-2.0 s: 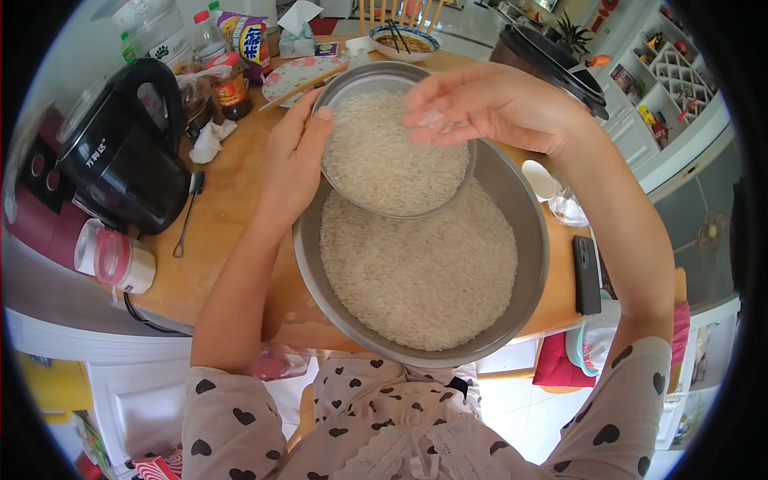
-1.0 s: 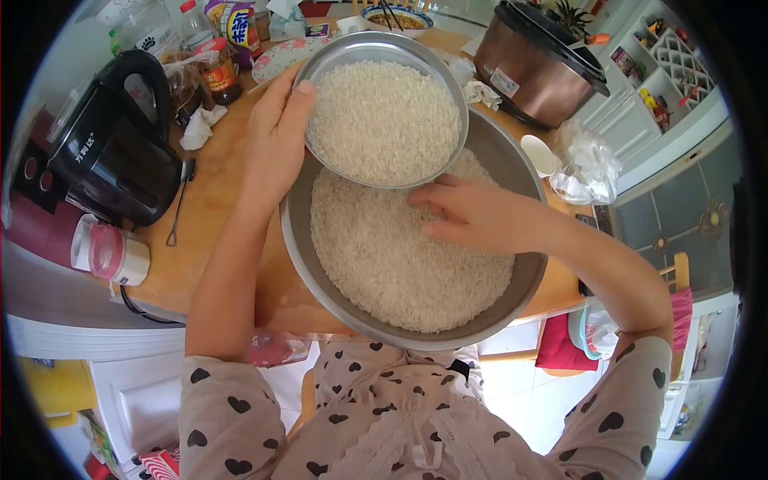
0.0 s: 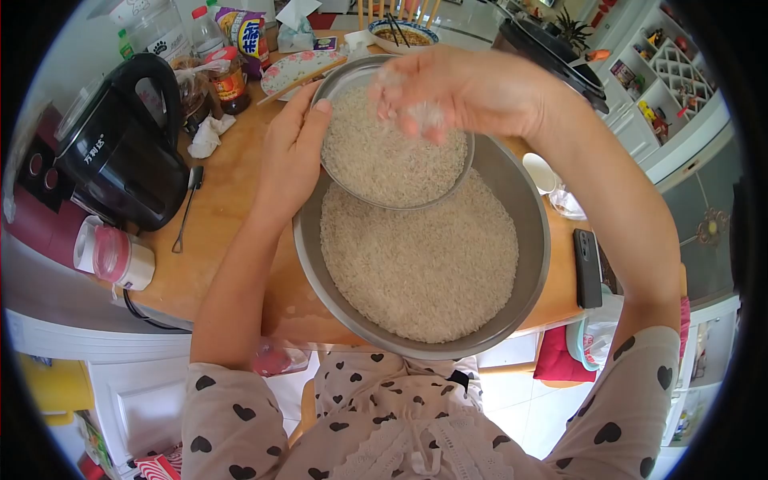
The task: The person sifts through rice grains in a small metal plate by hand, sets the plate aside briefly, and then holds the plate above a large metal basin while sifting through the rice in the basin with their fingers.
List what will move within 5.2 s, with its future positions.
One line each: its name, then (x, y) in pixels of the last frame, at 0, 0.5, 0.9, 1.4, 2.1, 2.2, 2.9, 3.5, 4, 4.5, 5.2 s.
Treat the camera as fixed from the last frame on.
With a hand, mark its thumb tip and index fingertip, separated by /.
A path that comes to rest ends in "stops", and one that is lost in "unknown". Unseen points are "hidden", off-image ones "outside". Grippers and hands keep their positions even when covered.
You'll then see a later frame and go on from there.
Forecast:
right hand: (387, 95)/(383, 110) (411, 53)/(397, 53) (417, 34)/(406, 36) (424, 72)/(417, 73) (476, 248)/(454, 236) (468, 258)/(440, 246) (469, 248)/(458, 234) (434, 303)/(429, 300) (390, 68)/(380, 74) (421, 44)/(404, 43) (476, 116)/(451, 110)

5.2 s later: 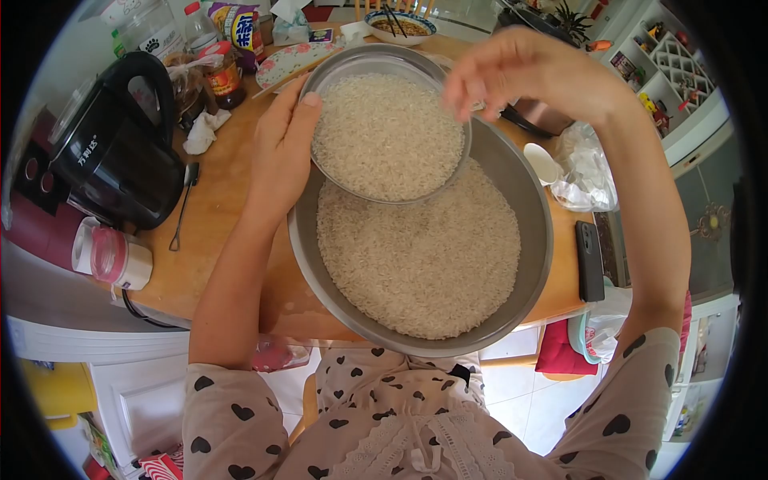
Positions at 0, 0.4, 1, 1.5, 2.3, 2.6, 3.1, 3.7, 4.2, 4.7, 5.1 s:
right hand: (476, 104)/(450, 98) (433, 243)/(426, 226) (455, 272)/(449, 279) (405, 33)/(382, 43) (416, 45)/(390, 52) (409, 28)/(390, 31) (477, 221)/(461, 207) (469, 228)/(461, 225) (431, 302)/(433, 286) (389, 128)/(394, 137) (401, 34)/(377, 40)

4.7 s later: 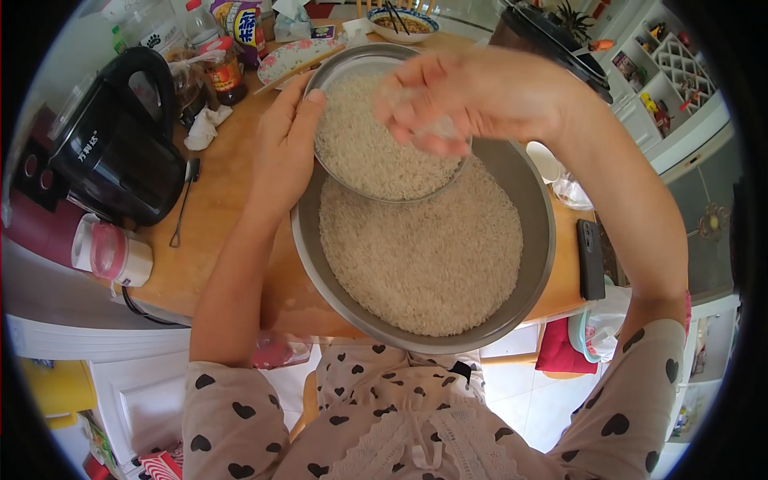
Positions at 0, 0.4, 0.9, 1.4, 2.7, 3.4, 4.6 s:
right hand: (396, 123)/(400, 132) (407, 30)/(383, 35) (432, 3)/(408, 2) (466, 71)/(449, 74) (423, 304)/(420, 278) (398, 55)/(386, 64) (447, 7)/(425, 13)

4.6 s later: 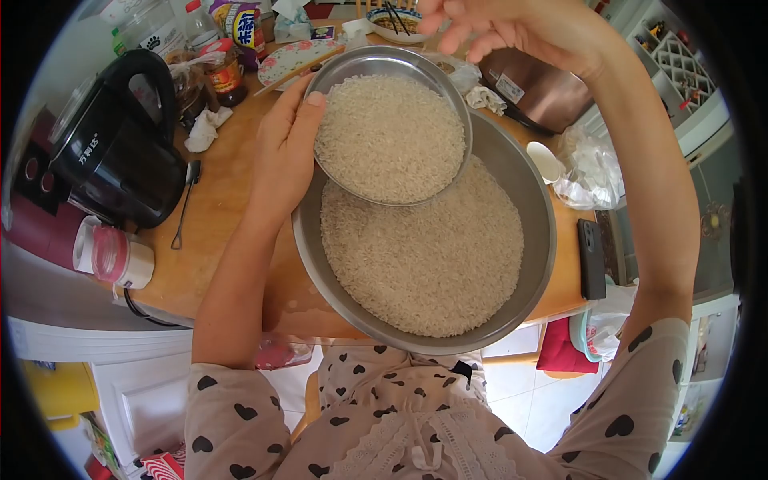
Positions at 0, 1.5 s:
right hand: (447, 8)/(425, 15) (440, 305)/(449, 258)

